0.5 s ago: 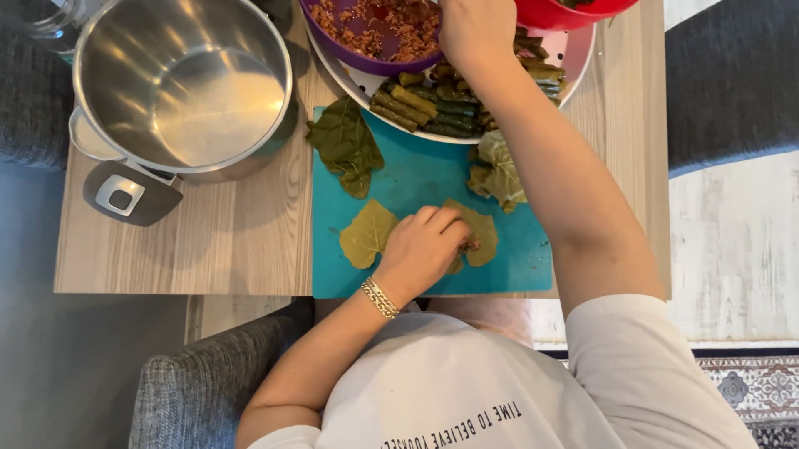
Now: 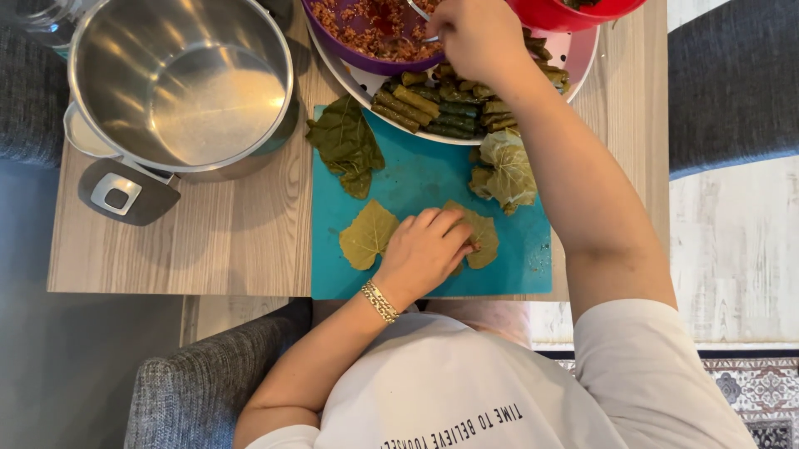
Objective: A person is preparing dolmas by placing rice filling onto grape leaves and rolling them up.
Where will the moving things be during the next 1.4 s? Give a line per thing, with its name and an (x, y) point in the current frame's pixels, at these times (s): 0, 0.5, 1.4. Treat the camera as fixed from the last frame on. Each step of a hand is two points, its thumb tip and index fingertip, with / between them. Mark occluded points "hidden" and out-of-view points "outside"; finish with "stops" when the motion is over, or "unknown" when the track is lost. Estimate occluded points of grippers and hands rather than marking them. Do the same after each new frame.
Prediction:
small metal spoon: (432, 39) (424, 31) (402, 230)
left hand: (469, 250)/(467, 233) (462, 253)/(464, 230) (362, 257)/(362, 230)
right hand: (446, 29)/(434, 30) (456, 33)/(445, 25) (425, 227)/(414, 225)

